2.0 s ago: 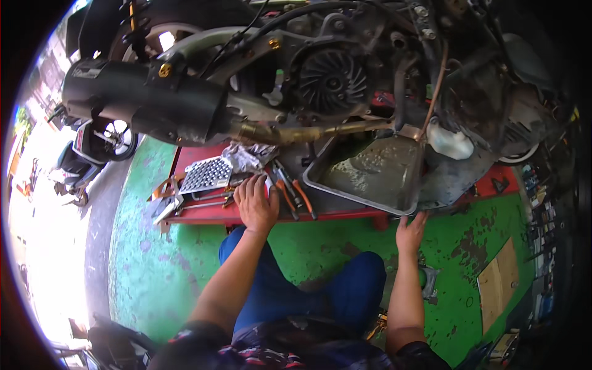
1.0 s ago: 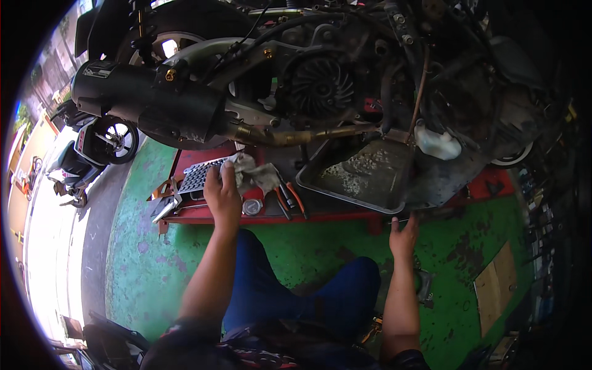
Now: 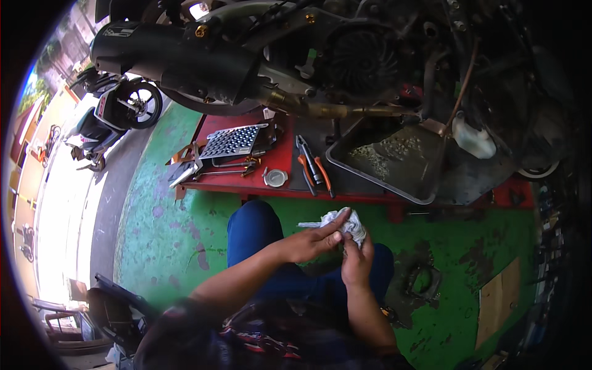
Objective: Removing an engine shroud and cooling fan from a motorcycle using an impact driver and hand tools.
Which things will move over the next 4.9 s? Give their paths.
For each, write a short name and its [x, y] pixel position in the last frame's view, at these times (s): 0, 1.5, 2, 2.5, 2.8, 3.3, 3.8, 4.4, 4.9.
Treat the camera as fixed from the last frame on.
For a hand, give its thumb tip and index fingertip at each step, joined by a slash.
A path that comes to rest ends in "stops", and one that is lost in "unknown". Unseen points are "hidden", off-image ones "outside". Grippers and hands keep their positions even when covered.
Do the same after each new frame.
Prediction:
crumpled white rag: [344, 225] [312, 238] [271, 138] [277, 137] stops
grey and orange impact driver: [385, 323] [385, 323] [385, 323] [385, 323] [400, 312] [404, 309] [452, 310] [350, 310] [370, 318]
slim silver socket: hidden hidden hidden [401, 325] [401, 325] [401, 325] [454, 306] [354, 219] hidden
left hand: [337, 234]/[343, 208] [316, 242]/[318, 226] [268, 143]/[260, 126] [268, 136]/[261, 110] [252, 136]/[244, 112] [267, 166]/[266, 151] [358, 238]/[363, 222] [360, 227]/[361, 240] [298, 157]/[284, 158]
right hand: [349, 233]/[348, 221] [323, 252]/[320, 235] [403, 277]/[404, 272] [380, 328]/[383, 332] [359, 318]/[367, 315] [365, 318]/[378, 318] [402, 328]/[415, 322] [381, 287]/[366, 283] [367, 284]/[350, 280]

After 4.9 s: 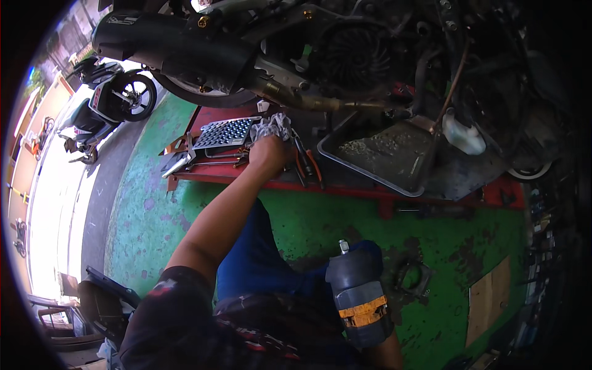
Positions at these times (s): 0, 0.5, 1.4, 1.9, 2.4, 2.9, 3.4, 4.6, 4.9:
grey and orange impact driver: [361, 301] [361, 297] [355, 269] [329, 257] [343, 191] [387, 144] [403, 146] [395, 155] [390, 175]
long steel socket: [302, 157] [302, 157] [317, 180] [309, 182] [348, 96] hidden hidden [375, 73] [369, 91]
left hand: [290, 149]/[276, 150] [303, 145]/[288, 145] [306, 149]/[318, 160] [308, 152]/[316, 162] [351, 103]/[371, 124] [378, 69]/[400, 89] [387, 64]/[404, 76] [363, 52]/[380, 64] [362, 59]/[372, 69]
right hand: [356, 276]/[340, 271] [348, 274]/[330, 270] [358, 255]/[333, 248] [325, 270]/[334, 241] [368, 197]/[345, 179] [347, 155]/[359, 142] [358, 157]/[372, 135] [355, 172]/[361, 161] [350, 189]/[355, 180]

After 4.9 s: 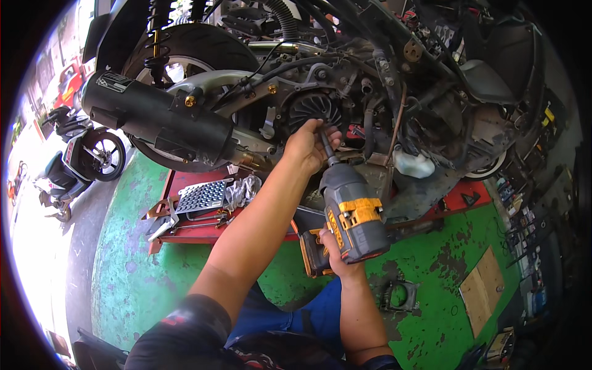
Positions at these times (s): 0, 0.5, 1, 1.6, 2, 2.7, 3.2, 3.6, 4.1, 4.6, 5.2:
grey and orange impact driver: [354, 213] [330, 236] [316, 201] [305, 197] [303, 201] [321, 228] [347, 207] [340, 205] [343, 207] [340, 209] [338, 206]
long steel socket: [327, 146] [306, 163] [306, 142] [302, 136] [301, 137] [302, 152] [329, 147] [325, 145] [327, 155] [326, 151] [326, 146]
black finned cooling fan: [314, 112] [314, 112] [314, 112] [314, 112] [314, 112] [314, 112] [314, 112] [314, 112] [314, 112] [314, 112] [305, 128]
left hand: [318, 119]/[326, 126] [293, 138]/[307, 139] [299, 126]/[311, 136] [297, 126]/[306, 133] [292, 125]/[310, 130] [294, 122]/[306, 130] [296, 128]/[306, 136] [291, 145]/[312, 148] [326, 142]/[326, 154] [321, 133]/[330, 147] [309, 124]/[313, 146]
right hand: [323, 232]/[326, 224] [305, 249]/[310, 226] [295, 220]/[296, 195] [292, 222]/[307, 198] [290, 224]/[289, 206] [298, 243]/[297, 217] [319, 226]/[325, 218] [312, 223]/[318, 218] [316, 223]/[317, 210] [308, 225]/[314, 211] [313, 224]/[318, 216]

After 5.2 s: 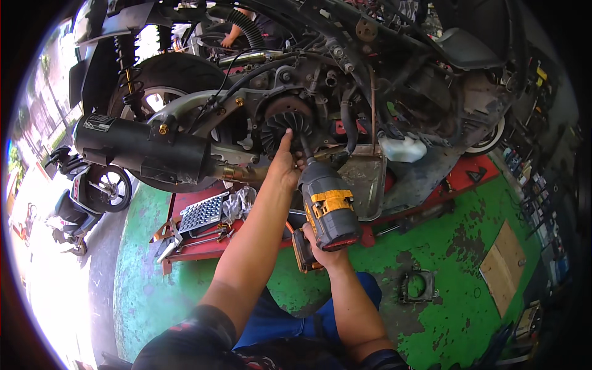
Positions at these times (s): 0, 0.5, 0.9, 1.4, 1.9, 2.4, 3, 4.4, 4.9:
grey and orange impact driver: [328, 204] [343, 231] [428, 289] [391, 317] [388, 319] [437, 313] [387, 336] [401, 310] [401, 310]
long steel socket: [306, 147] [309, 158] [391, 203] [330, 256] [324, 263] [460, 248] [415, 338] hidden hidden
black finned cooling fan: [285, 132] [285, 132] [287, 135] [298, 170] [269, 169] [249, 180] [308, 273] [306, 288] [306, 288]
left hand: [289, 128]/[298, 149] [290, 134]/[301, 147] [289, 145]/[294, 162] [299, 181]/[316, 195] [274, 181]/[293, 187] [257, 197]/[275, 208] [301, 281]/[292, 289] [340, 270]/[340, 286] [287, 235]/[297, 248]
right hand: [305, 226]/[309, 217] [315, 247]/[316, 227] [396, 294]/[403, 279] [360, 312]/[359, 301] [356, 313]/[355, 307] [418, 304]/[432, 292] [378, 344]/[391, 344] [361, 297]/[367, 288] [301, 272]/[300, 262]

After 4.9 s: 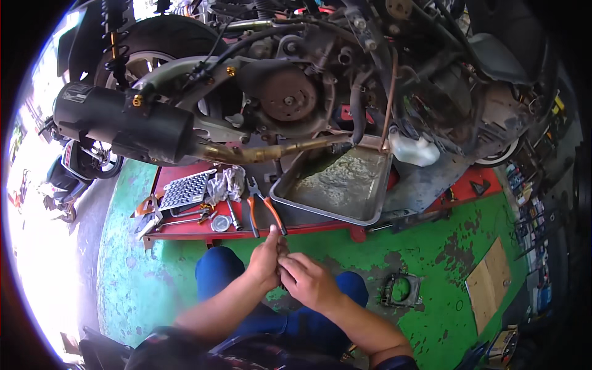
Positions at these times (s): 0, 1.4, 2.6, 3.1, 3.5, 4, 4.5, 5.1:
small steel bolt: hidden hidden hidden hidden hidden hidden [283, 155] [304, 90]
left hand: [272, 226]/[282, 241] [268, 214]/[263, 214] [267, 213]/[262, 214] [268, 214]/[263, 214] [266, 210]/[261, 211] [233, 191]/[257, 189] [239, 197]/[254, 201] [246, 271]/[249, 257]
right hand: [283, 271]/[282, 260] [306, 118]/[311, 113] [302, 111]/[310, 121] [301, 112]/[309, 124] [301, 113]/[308, 126] [252, 227]/[252, 218] [285, 161]/[289, 153] [306, 93]/[311, 88]

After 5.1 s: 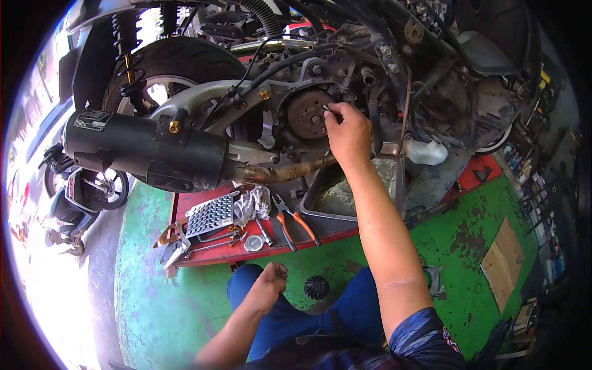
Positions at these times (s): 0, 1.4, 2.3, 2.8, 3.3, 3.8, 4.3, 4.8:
small steel bolt: [280, 277] [282, 275] [285, 263] [283, 230] [308, 144] [304, 123] stops
left hand: [285, 285]/[286, 271] [284, 274]/[286, 267] [286, 272]/[285, 262] [277, 226]/[277, 221] [274, 223]/[271, 219] [291, 232]/[285, 222] [290, 232]/[284, 222] unknown
right hand: [329, 111]/[333, 106] [328, 100]/[333, 113] [324, 105]/[331, 120] [284, 242]/[277, 222] [309, 148]/[312, 139] [304, 127]/[306, 119] [301, 127]/[306, 125] [301, 124]/[307, 125]

